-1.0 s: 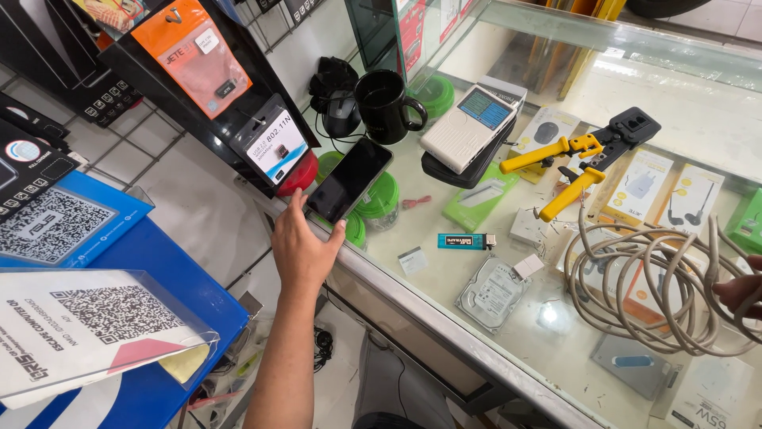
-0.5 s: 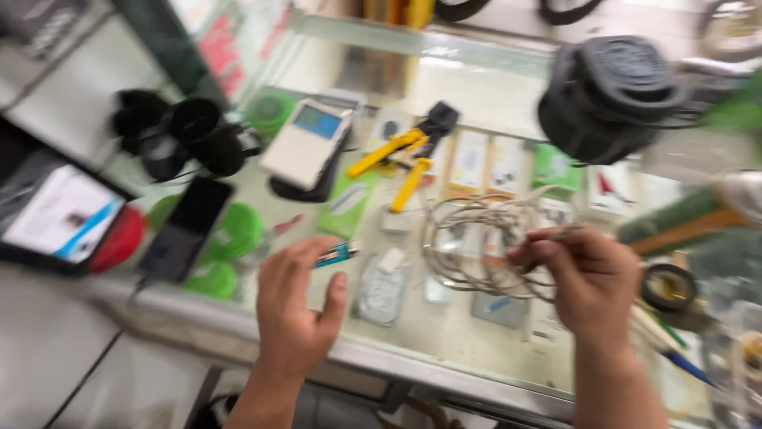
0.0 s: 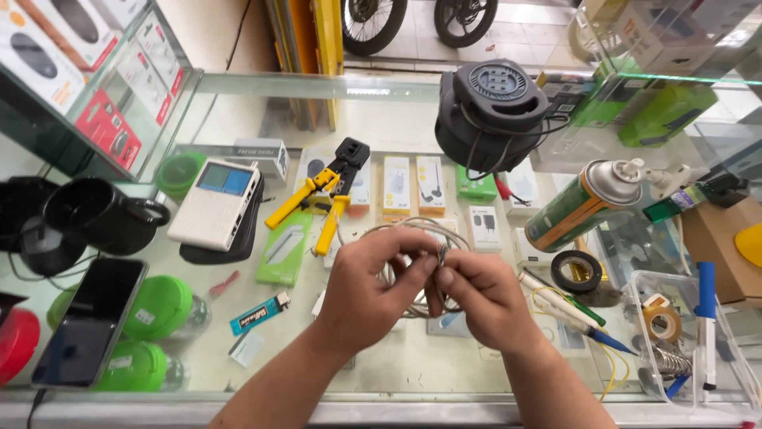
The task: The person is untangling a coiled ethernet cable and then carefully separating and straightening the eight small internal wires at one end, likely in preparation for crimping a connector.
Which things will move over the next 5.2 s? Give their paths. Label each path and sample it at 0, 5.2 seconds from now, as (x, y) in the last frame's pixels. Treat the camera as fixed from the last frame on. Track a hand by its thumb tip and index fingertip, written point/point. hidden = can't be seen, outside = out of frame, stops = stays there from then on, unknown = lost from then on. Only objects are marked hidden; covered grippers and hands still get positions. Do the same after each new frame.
left hand: (431, 261)/(440, 247) (364, 348)/(338, 288)
right hand: (441, 273)/(436, 296) (453, 240)/(453, 271)

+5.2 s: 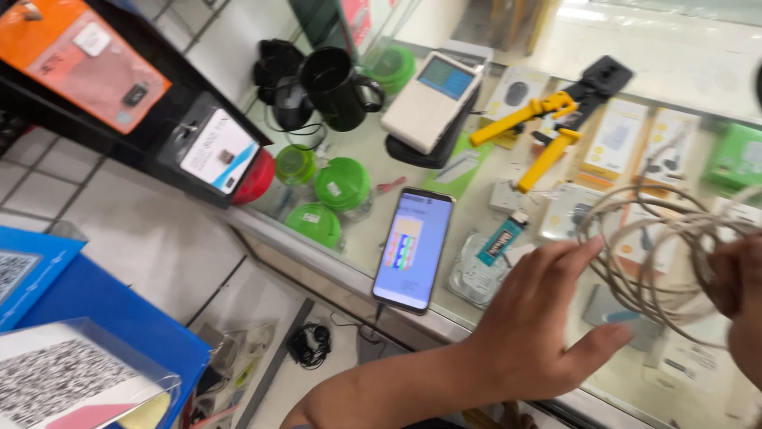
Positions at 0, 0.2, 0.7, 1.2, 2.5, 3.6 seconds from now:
coiled beige ethernet cable: (661, 256) (643, 230) (682, 256) (677, 255) (739, 218) outside
black smartphone: (412, 249) (412, 249) (425, 255) (420, 253) (460, 244) (460, 244)
left hand: (619, 330)/(595, 242) outside (436, 307)/(397, 269) (431, 309)/(421, 275) outside outside
right hand: (755, 237)/(725, 277) outside outside outside outside outside

